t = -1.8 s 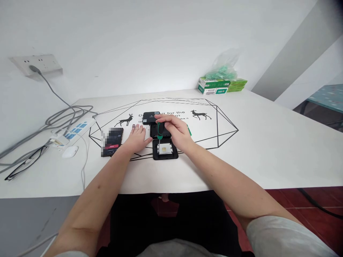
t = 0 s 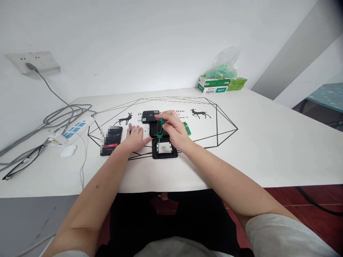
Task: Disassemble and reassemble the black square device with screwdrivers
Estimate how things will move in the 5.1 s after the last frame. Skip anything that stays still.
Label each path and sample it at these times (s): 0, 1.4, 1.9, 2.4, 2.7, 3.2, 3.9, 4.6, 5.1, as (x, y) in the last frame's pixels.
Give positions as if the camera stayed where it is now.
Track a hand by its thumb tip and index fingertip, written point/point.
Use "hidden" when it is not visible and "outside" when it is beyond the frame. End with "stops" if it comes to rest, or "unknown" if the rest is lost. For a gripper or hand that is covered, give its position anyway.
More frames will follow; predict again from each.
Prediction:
green and black screwdriver: (159, 132) (160, 131) (168, 120) (169, 120) (168, 120) (170, 123) (170, 125) (169, 126) (171, 132)
left hand: (150, 136)/(142, 128) (150, 137)/(141, 128) (159, 140)/(158, 130) (154, 135)/(154, 139) (145, 129)/(148, 129) (146, 132)/(144, 127) (147, 134)/(144, 127) (155, 140)/(152, 129) (155, 140)/(154, 129)
right hand: (164, 124)/(154, 119) (156, 125)/(155, 117) (169, 112)/(172, 105) (170, 112)/(174, 105) (167, 115)/(169, 108) (166, 118)/(164, 113) (166, 121)/(162, 116) (163, 123)/(161, 120) (171, 121)/(167, 122)

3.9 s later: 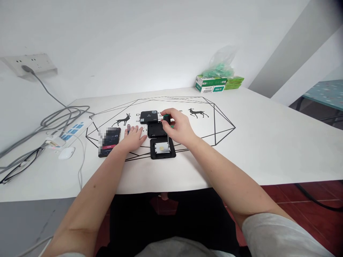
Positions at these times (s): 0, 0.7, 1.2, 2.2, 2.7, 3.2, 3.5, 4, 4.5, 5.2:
left hand: (146, 135)/(142, 128) (153, 140)/(150, 129) stops
right hand: (164, 122)/(159, 116) (161, 123)/(158, 120) (167, 121)/(164, 123) (169, 112)/(164, 118) (170, 114)/(165, 120) (166, 115)/(162, 121) (169, 109)/(164, 113) (167, 113)/(162, 114) (165, 115)/(169, 115) (164, 115)/(166, 114)

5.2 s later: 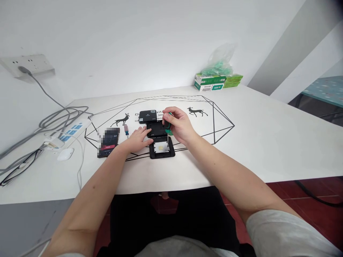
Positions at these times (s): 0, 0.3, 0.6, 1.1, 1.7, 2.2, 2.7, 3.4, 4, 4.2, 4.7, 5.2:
green and black screwdriver: (168, 128) (168, 127) (168, 128) (168, 128) (167, 127) (168, 125) (167, 122) (167, 119) (170, 119) (171, 118) (167, 119) (174, 115)
right hand: (163, 114)/(165, 113) (168, 107)/(165, 112) (162, 115)/(166, 115) (160, 117)/(166, 114) (160, 114)/(164, 113) (167, 112)/(165, 110) (164, 112)/(168, 103) (170, 109)/(177, 106) (170, 110)/(176, 105) (167, 112)/(172, 104) (167, 110)/(174, 105) (178, 101)/(185, 102)

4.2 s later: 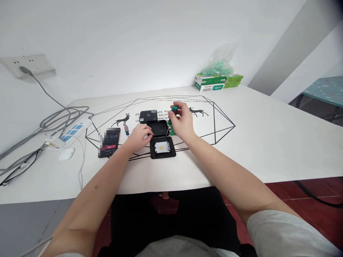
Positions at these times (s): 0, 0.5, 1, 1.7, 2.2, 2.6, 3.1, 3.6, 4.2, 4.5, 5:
green and black screwdriver: (171, 119) (168, 119) (175, 115) (176, 118) (182, 121) (191, 125) stops
silver metal plate with yellow pad: (162, 147) (162, 147) (162, 147) (162, 147) (162, 147) (161, 147) (164, 141) (178, 142) stops
green circuit board: (173, 129) (173, 129) (173, 129) (173, 129) (173, 129) (173, 129) (173, 129) (173, 129) (175, 127) (174, 128) (170, 120)
left hand: (150, 135)/(153, 137) (158, 141)/(157, 140) (144, 127)/(141, 135) (136, 129)/(142, 123) (157, 142)/(155, 131) (158, 144)/(157, 134) (156, 139)/(157, 135) (155, 141)/(157, 136) (155, 141)/(157, 136) (155, 139)/(156, 135) (150, 132)/(152, 132)
right hand: (167, 112)/(172, 104) (167, 110)/(175, 105) (179, 101)/(185, 102) (175, 108)/(179, 106) unknown

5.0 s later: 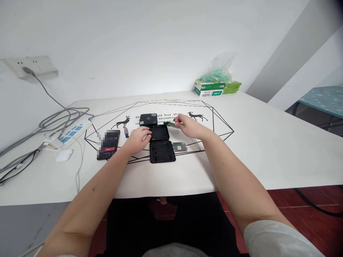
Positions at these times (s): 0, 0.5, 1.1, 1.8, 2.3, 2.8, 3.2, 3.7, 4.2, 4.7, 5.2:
green circuit board: (171, 124) (151, 130) (158, 128) (158, 130) (158, 131) stops
left hand: (149, 135)/(152, 135) (146, 127)/(143, 119) (148, 128)/(145, 125) (153, 135)/(150, 130) (154, 136)/(151, 131) (154, 137)/(153, 133) (154, 139)/(153, 131) (154, 140)/(151, 132) (152, 139)/(151, 132) (151, 139)/(150, 131) (150, 139)/(148, 138)
right hand: (177, 124)/(176, 125) (155, 139)/(152, 141) (164, 127)/(166, 123) (158, 134)/(164, 129) (159, 135)/(164, 134) (160, 135)/(164, 135) (161, 137)/(167, 138) (162, 139)/(165, 136) (164, 137)/(165, 137) (180, 155)/(180, 145) (181, 155)/(178, 143)

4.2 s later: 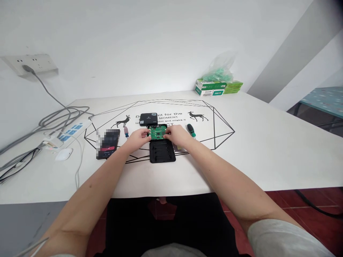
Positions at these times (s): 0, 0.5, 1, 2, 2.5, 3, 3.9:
green and black screwdriver: (191, 131) (191, 131) (191, 131) (191, 131) (191, 131) (191, 131) (172, 119)
silver metal plate with yellow pad: (178, 148) (179, 146) (178, 146) (159, 151) stops
left hand: (152, 138)/(151, 132) (150, 138)/(150, 131) (150, 139)/(148, 137) (154, 158)/(154, 136) (154, 157)/(155, 136) (155, 155)/(154, 136) (155, 150)/(153, 149)
right hand: (164, 137)/(165, 137) (180, 155)/(180, 145) (180, 155)/(178, 143) (160, 161)/(163, 150) (161, 160)/(163, 152) (161, 156)/(163, 150) (173, 116)/(176, 116)

